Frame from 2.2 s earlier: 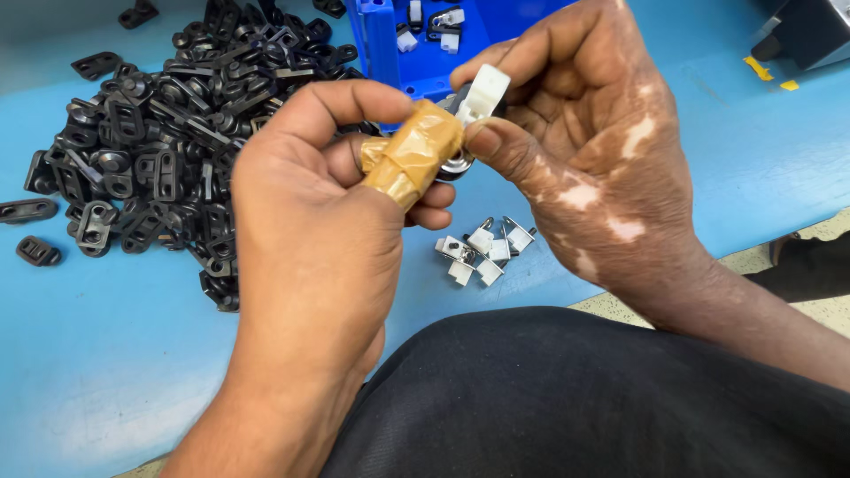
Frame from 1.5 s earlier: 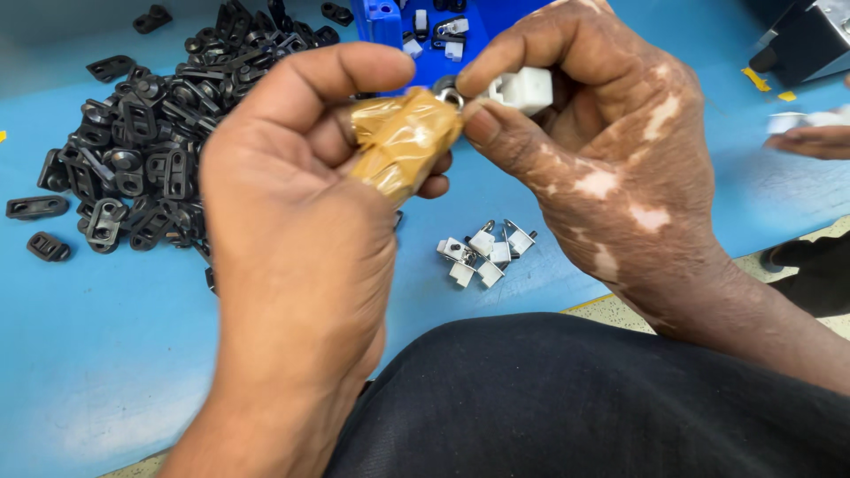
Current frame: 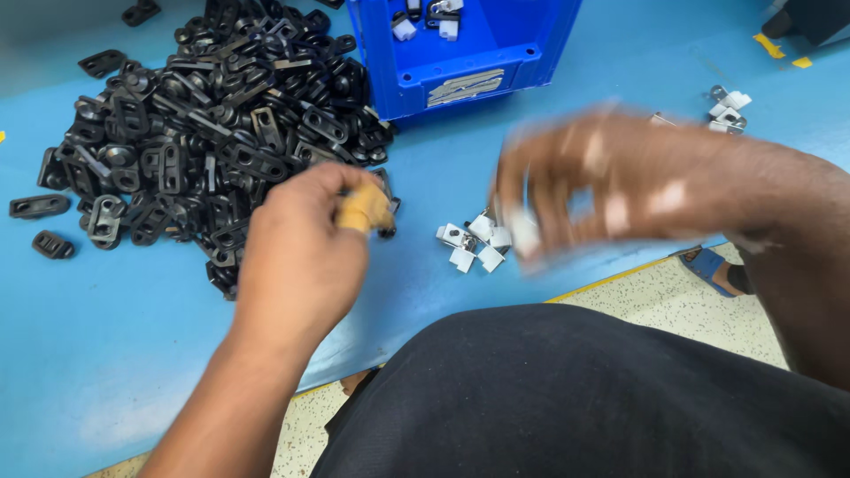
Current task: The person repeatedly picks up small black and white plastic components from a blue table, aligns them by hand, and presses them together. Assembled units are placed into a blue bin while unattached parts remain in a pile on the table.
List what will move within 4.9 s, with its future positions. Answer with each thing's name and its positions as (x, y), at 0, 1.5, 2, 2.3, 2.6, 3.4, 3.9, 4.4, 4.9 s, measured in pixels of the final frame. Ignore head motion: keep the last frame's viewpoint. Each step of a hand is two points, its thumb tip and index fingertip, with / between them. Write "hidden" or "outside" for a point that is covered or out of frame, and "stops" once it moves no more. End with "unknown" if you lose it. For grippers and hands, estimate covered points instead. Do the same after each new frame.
white plastic clip with metal plate: (453, 235) (496, 100) (517, 51) (515, 58) (544, 72) (601, 21) (619, 34) (593, 62) (599, 58)
black oval plastic base: (384, 216) (442, 132) (485, 106) (481, 107) (497, 131) (514, 45) (535, 37) (555, 29) (577, 46)
left hand: (356, 214)/(373, 188) (402, 115)/(439, 122) (486, 104)/(479, 33) (445, 116)/(444, 12) (483, 79)/(487, 50) (440, 86)/(426, 38) (501, 50)/outside (525, 54)/outside (468, 106)/(478, 53)
right hand: (523, 262)/(522, 235) (508, 135)/(508, 80) (522, 87)/(515, 34) (521, 99)/(541, 32) (517, 124)/(569, 33) (548, 82)/(567, 31) (549, 54)/outside (533, 133)/(600, 39) (542, 138)/outside

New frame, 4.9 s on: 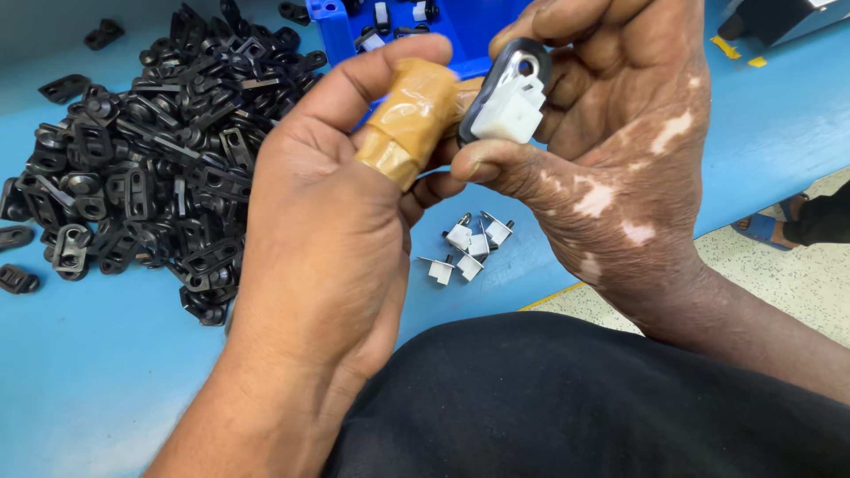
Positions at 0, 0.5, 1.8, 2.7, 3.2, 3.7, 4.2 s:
white plastic clip with metal plate: (511, 106) (420, 33) hidden hidden hidden hidden hidden
black oval plastic base: (502, 88) (404, 33) hidden hidden hidden hidden hidden
white plastic clip with metal plate: (440, 271) (440, 271) (456, 131) (487, 73) (488, 60) (511, 43) (482, 47)
black oval plastic base: hidden (349, 214) (427, 162) (447, 103) (445, 101) (417, 84) hidden
left hand: (413, 141)/(419, 91) (333, 228)/(329, 205) (376, 165)/(414, 159) (403, 132)/(408, 41) (399, 145)/(380, 53) (374, 73)/(352, 24) (380, 77)/(338, 0)
right hand: (475, 174)/(562, 38) (464, 121)/(491, 22) (462, 161)/(465, 103) (475, 141)/(501, 30) (444, 110)/(480, 29) (450, 80)/(476, 48) (431, 64)/(449, 58)

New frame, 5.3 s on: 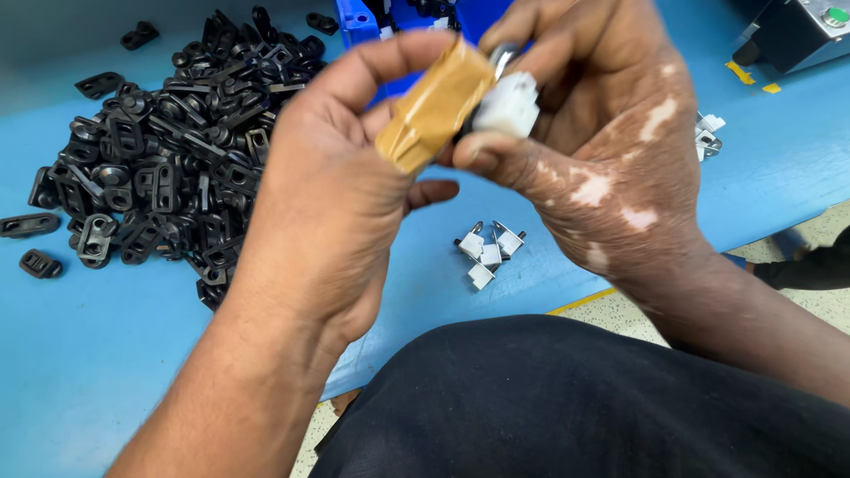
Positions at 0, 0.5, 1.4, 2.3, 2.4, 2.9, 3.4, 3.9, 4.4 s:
white plastic clip with metal plate: (471, 244) (471, 244) (487, 217) hidden (487, 124) hidden hidden hidden hidden
black oval plastic base: hidden hidden (407, 234) (433, 146) (460, 163) (468, 146) (478, 100) hidden hidden
left hand: (448, 132)/(440, 80) (291, 306)/(248, 270) (393, 264)/(398, 220) (405, 142)/(447, 150) (426, 140)/(448, 129) (423, 143)/(424, 81) (442, 93)/(427, 37) (448, 73)/(438, 15) (408, 86)/(379, 20)
right hand: (441, 170)/(498, 91) (492, 227)/(492, 157) (486, 220)/(468, 210) (476, 158)/(482, 113) (487, 147)/(485, 114) (486, 137)/(503, 51) (505, 87)/(524, 40) (496, 88)/(523, 43) (480, 81)/(466, 62)

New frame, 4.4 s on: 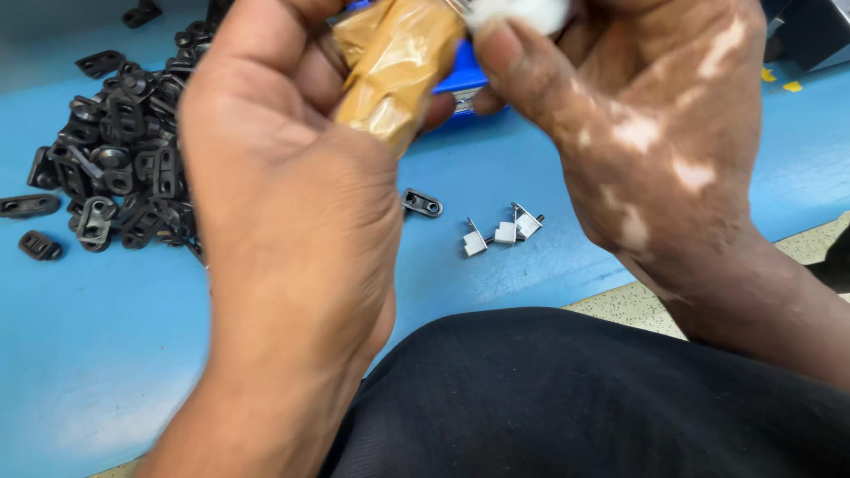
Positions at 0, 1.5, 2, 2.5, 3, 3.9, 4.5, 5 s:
white plastic clip with metal plate: (474, 242) (502, 206) (462, 141) (459, 134) (494, 47) (534, 29) (591, 9) (478, 89)
black oval plastic base: (422, 203) (404, 171) (467, 178) (424, 134) (474, 89) (488, 87) (506, 24) (446, 107)
left hand: (423, 67)/outside (395, 191)/(399, 163) (427, 188)/(428, 143) (393, 144)/(437, 144) (451, 128)/(446, 12) (429, 93)/(441, 73) (452, 15)/outside (435, 34)/outside
right hand: (503, 63)/(488, 41) (504, 231)/(514, 206) (471, 161)/(487, 125) (474, 147)/(464, 99) (500, 72)/(487, 22) (519, 80)/(534, 24) (533, 37)/(533, 30) (445, 107)/(463, 30)

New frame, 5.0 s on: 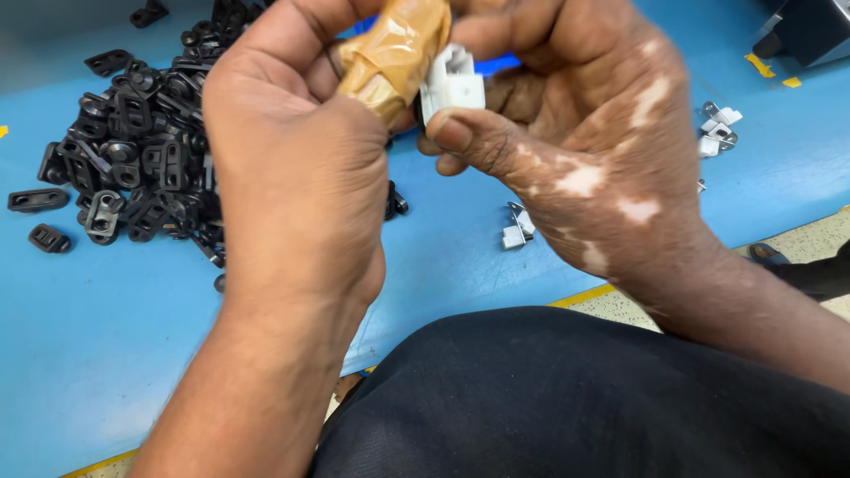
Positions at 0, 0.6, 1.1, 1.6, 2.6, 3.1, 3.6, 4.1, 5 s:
white plastic clip with metal plate: (453, 88) (484, 74) (479, 76) (472, 116) hidden hidden hidden hidden hidden
black oval plastic base: (425, 106) (447, 61) (450, 84) (454, 106) hidden hidden hidden hidden hidden
left hand: (417, 33)/outside (385, 97)/(384, 52) (413, 137)/(447, 121) (329, 142)/(389, 117) (421, 206)/(422, 169) (432, 210)/(429, 179) (430, 217)/(426, 183) (430, 201)/(421, 166) (383, 131)/(394, 124)
right hand: (424, 106)/(442, 29) (460, 149)/(527, 33) (444, 143)/(522, 58) (430, 136)/(480, 52) outside outside outside outside (523, 202)/(534, 169)

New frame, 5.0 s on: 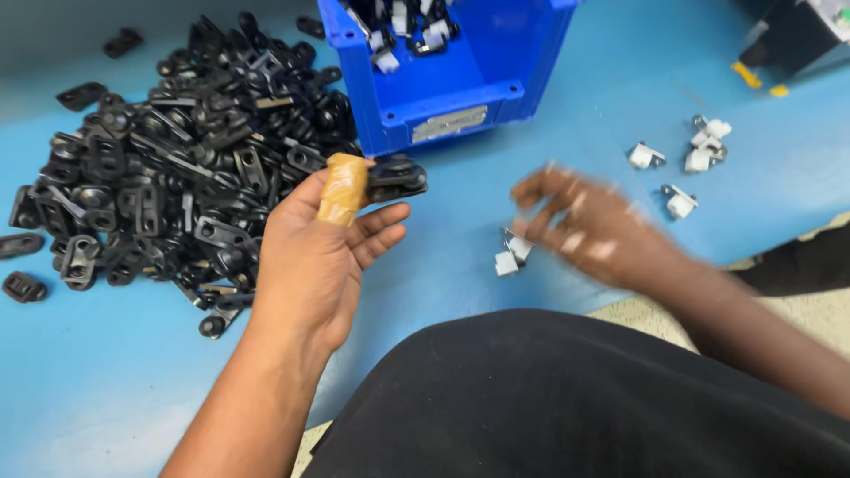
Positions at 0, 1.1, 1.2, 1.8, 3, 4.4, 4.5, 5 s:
white plastic clip with metal plate: (506, 263) (564, 307) (571, 311) (539, 166) (480, 144) (416, 114) (420, 109) (495, 154)
black oval plastic base: (396, 177) (460, 269) (460, 269) (506, 194) (452, 197) (342, 155) (340, 141) hidden
left hand: (367, 179)/(378, 170) (423, 246)/(414, 216) (439, 252)/(434, 224) (463, 188)/(496, 168) (441, 133)/(441, 94) (337, 124)/(324, 78) (326, 114)/(312, 73) (419, 161)/(406, 92)
right hand: (508, 235)/(518, 200) (570, 319)/(565, 304) (582, 321)/(573, 308) (542, 191)/(556, 149) (464, 183)/(503, 109) (349, 151)/(403, 107) (349, 141)/(402, 108) (448, 175)/(472, 129)

